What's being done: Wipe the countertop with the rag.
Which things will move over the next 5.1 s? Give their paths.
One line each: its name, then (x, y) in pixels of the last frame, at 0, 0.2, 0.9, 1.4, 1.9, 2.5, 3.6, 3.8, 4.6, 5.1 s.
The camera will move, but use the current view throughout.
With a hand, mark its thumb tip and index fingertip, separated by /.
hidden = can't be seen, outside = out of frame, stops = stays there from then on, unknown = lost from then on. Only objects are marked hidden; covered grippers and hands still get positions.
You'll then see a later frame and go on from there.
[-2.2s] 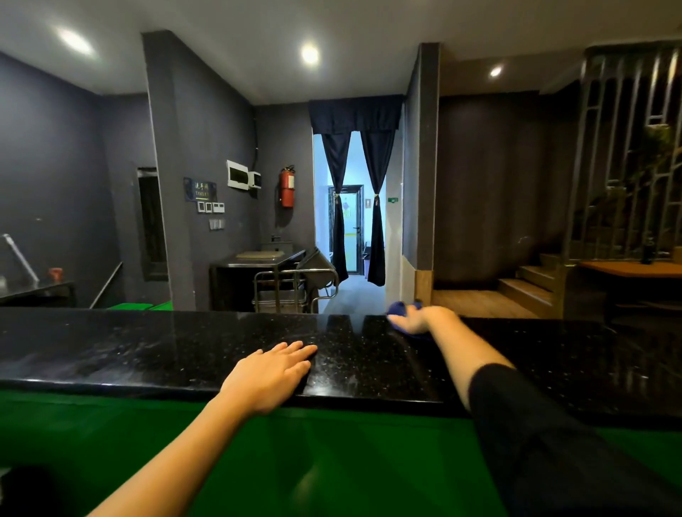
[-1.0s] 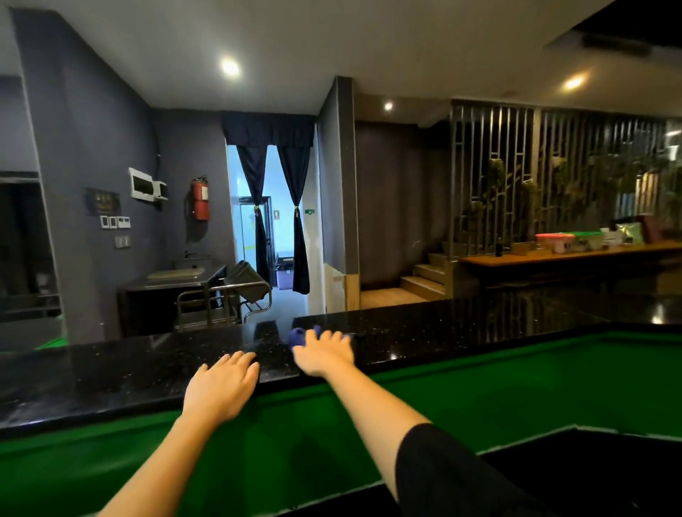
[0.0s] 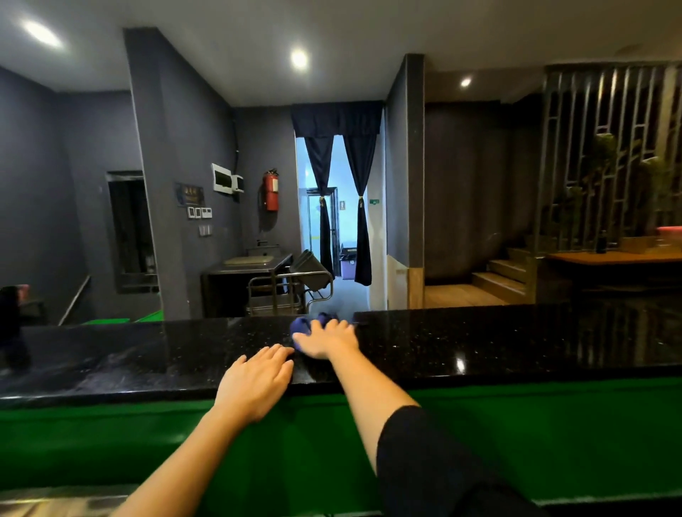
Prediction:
blue rag: (310, 328) (336, 327) (324, 310) (323, 328) (404, 339) (193, 359) (200, 345) (297, 329) (135, 337) (264, 314)
left hand: (292, 361)/(293, 347) (284, 361)/(288, 347) (233, 364)/(250, 345) (230, 366)/(246, 346) (230, 364)/(243, 349) (139, 370)/(158, 352) (67, 377)/(93, 363) (47, 385)/(69, 367) outside/(65, 363) (1, 403)/(62, 361)
right hand: (297, 336)/(321, 320) (333, 334)/(350, 321) (313, 320)/(332, 313) (315, 334)/(328, 322) (397, 348)/(419, 345) (183, 367)/(214, 357) (185, 352)/(211, 337) (281, 334)/(311, 321) (119, 344)/(150, 328) (246, 320)/(280, 310)

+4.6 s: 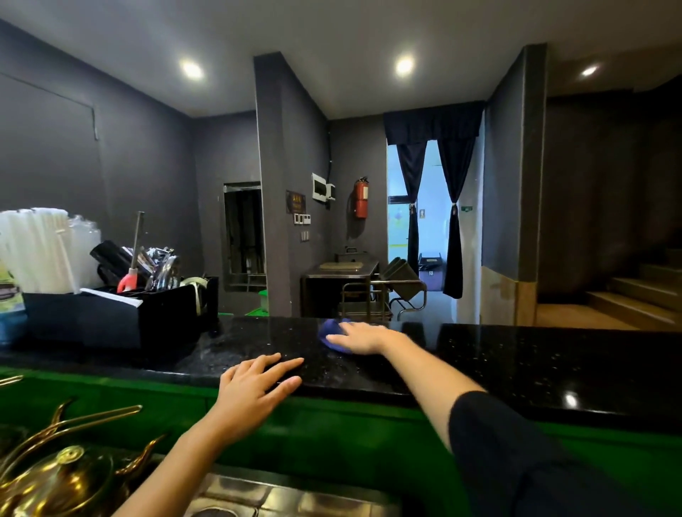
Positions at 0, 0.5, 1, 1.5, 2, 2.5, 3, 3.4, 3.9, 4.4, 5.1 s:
blue rag: (335, 333) (447, 321) (292, 330) (477, 357) (301, 348) (408, 333) (236, 337) (388, 346) (234, 347) (241, 350) (151, 344)
left hand: (291, 382)/(306, 353) (295, 387)/(304, 350) (293, 388)/(302, 352) (297, 386)/(301, 356) (296, 389)/(275, 348) (234, 381)/(218, 359) (225, 377)/(218, 367) (232, 381)/(216, 359) (230, 382)/(199, 338) (261, 341)/(256, 307) (210, 343)/(214, 335)
right hand: (328, 339)/(341, 325) (432, 326)/(459, 318) (287, 336)/(300, 326) (471, 361)/(485, 349) (289, 355)/(311, 338) (397, 336)/(423, 328) (227, 342)/(245, 330) (377, 349)/(394, 335) (225, 351)/(253, 337) (307, 333)/(297, 341) (295, 355)/(298, 362)

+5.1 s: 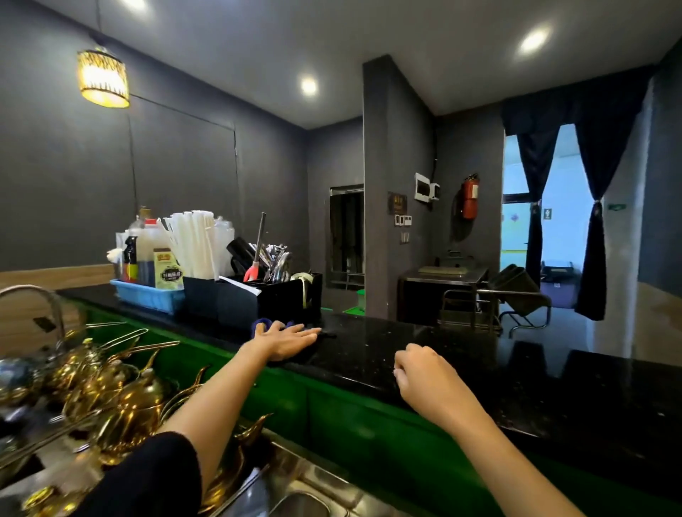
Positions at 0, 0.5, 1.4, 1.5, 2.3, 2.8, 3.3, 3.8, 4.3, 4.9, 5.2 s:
blue rag: (266, 329) (331, 334) (374, 316) (396, 320) (399, 329) (330, 348) (532, 397) (443, 391) outside outside outside
left hand: (314, 336)/(318, 329) (376, 345)/(381, 333) (413, 328)/(410, 320) (437, 335)/(438, 327) (448, 333)/(442, 324) (373, 354)/(372, 339) (643, 425)/(631, 401) (551, 446)/(497, 378) outside outside outside
right hand: (394, 362)/(398, 369) (402, 363)/(395, 370) (404, 365)/(396, 359) (405, 366)/(397, 362) (554, 401)/(552, 410) (640, 398)/(628, 390) outside outside outside outside outside

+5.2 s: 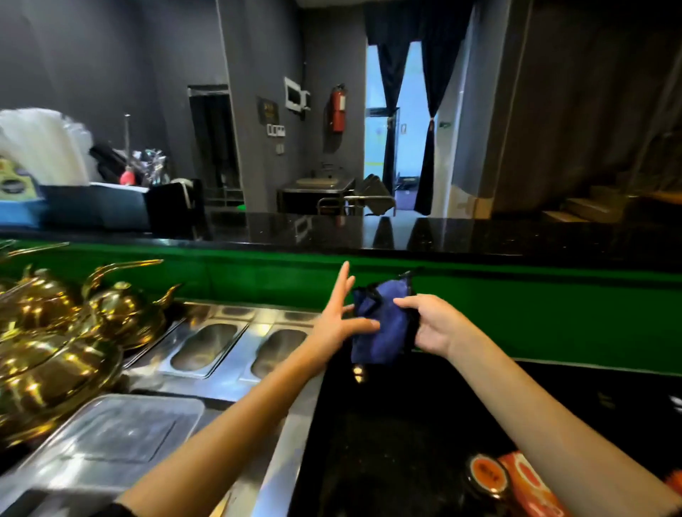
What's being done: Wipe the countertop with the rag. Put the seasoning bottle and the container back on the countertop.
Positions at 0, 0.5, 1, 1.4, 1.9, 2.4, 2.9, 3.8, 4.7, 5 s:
blue rag: (382, 320) (290, 407) (294, 422) (286, 416) stops
clear lidded container of white powder: hidden hidden outside outside outside outside outside outside (251, 228) (224, 208)
red cardboard box: (533, 487) (533, 487) (533, 487) (533, 487) (533, 487) (533, 487) (541, 504) (519, 438) (310, 239) (274, 217)
left hand: (377, 331)/(354, 269) (262, 388)/(264, 396) (251, 406)/(248, 389) (420, 438)/(411, 449) outside outside outside outside (264, 232)/(217, 216) (234, 211)/(199, 201)
right hand: (392, 309)/(381, 305) (319, 396)/(313, 392) (331, 434)/(331, 420) (435, 461)/(425, 450) outside outside outside/(590, 489) (541, 486)/(547, 427) (306, 253)/(324, 222) (263, 220)/(284, 201)

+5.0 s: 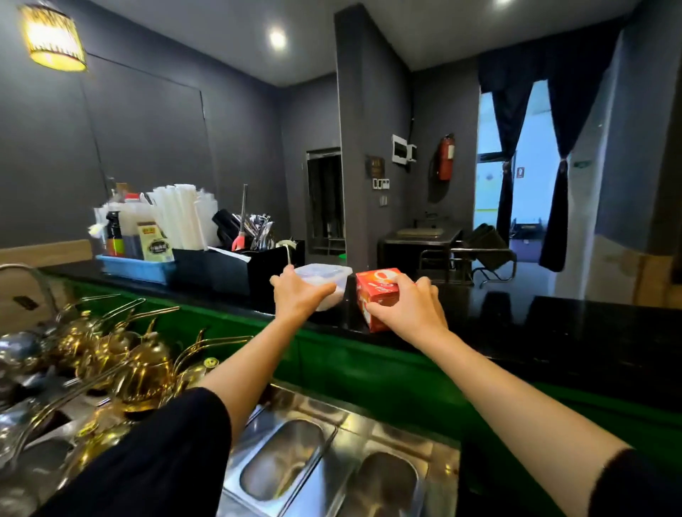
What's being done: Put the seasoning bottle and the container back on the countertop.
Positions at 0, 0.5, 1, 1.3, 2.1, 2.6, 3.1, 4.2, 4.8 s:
clear lidded container of white powder: (322, 285) (301, 273) (301, 274) (282, 276) (375, 282) (377, 283) (370, 285) stops
red cardboard box: (380, 295) (344, 282) (340, 281) (331, 278) stops
glass jar with orange-labelled lid: outside outside outside outside outside outside outside outside (527, 363)
left hand: (333, 287)/(298, 272) (314, 275)/(287, 257) (307, 277)/(286, 262) (292, 279)/(266, 261) (388, 288)/(360, 267) (395, 297)/(364, 260) outside/(586, 470) outside (573, 398)/(525, 367)
right hand: (367, 303)/(394, 277) (340, 297)/(351, 265) (336, 288)/(348, 265) (327, 293)/(338, 258) (399, 320)/(414, 320) (406, 318)/(414, 318) outside unknown

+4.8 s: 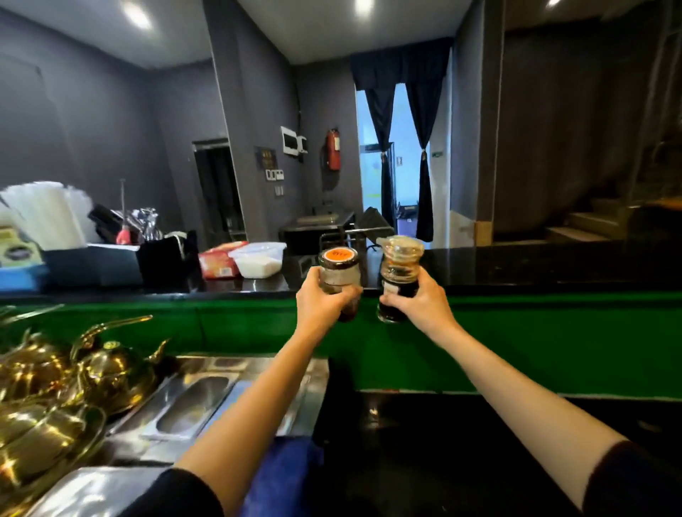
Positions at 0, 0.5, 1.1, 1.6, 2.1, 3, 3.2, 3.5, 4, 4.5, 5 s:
glass jar with orange-labelled lid: (340, 279) (295, 240) (292, 244) (294, 250) (294, 250) hidden hidden hidden hidden hidden hidden
glass seasoning bottle of dark sauce: (399, 278) (325, 238) (314, 236) (315, 237) (315, 237) hidden hidden hidden hidden hidden hidden
left hand: (359, 291)/(338, 281) (311, 247)/(291, 242) (310, 252)/(287, 248) (422, 299)/(404, 282) outside/(671, 501) outside outside outside outside outside outside
right hand: (380, 300)/(393, 276) (309, 249)/(325, 237) (314, 262)/(325, 250) (447, 298)/(440, 290) outside outside outside outside outside outside outside

